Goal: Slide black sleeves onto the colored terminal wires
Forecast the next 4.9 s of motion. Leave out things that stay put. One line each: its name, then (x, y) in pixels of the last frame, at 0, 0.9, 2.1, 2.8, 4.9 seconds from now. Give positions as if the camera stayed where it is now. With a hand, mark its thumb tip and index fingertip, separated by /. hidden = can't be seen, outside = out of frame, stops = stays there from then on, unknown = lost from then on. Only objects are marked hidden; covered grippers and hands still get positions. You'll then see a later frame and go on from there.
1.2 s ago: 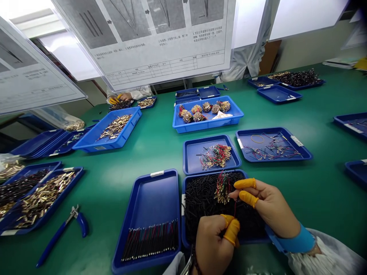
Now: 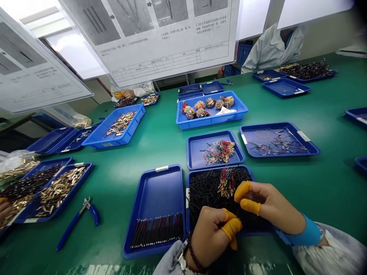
red terminal wire: (237, 213) (231, 206) (235, 210) (225, 202) hidden
black sleeve: hidden (236, 201) (239, 199) (230, 197) hidden
left hand: (242, 222)/(242, 238) (239, 224)/(229, 234) (241, 223)/(237, 234) (226, 212)/(226, 232) (185, 233)/(186, 239)
right hand: (239, 204)/(237, 201) (233, 209)/(236, 207) (236, 211)/(233, 211) (233, 199)/(223, 201) (253, 196)/(250, 201)

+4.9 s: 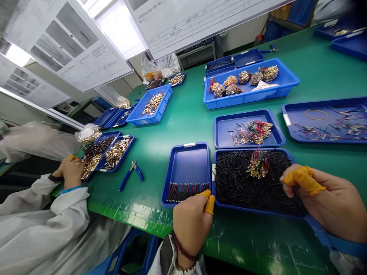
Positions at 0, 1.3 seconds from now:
left hand: (211, 197)/(211, 202) (252, 198)/(252, 200)
right hand: (293, 177)/(287, 181) (269, 181)/(263, 179)

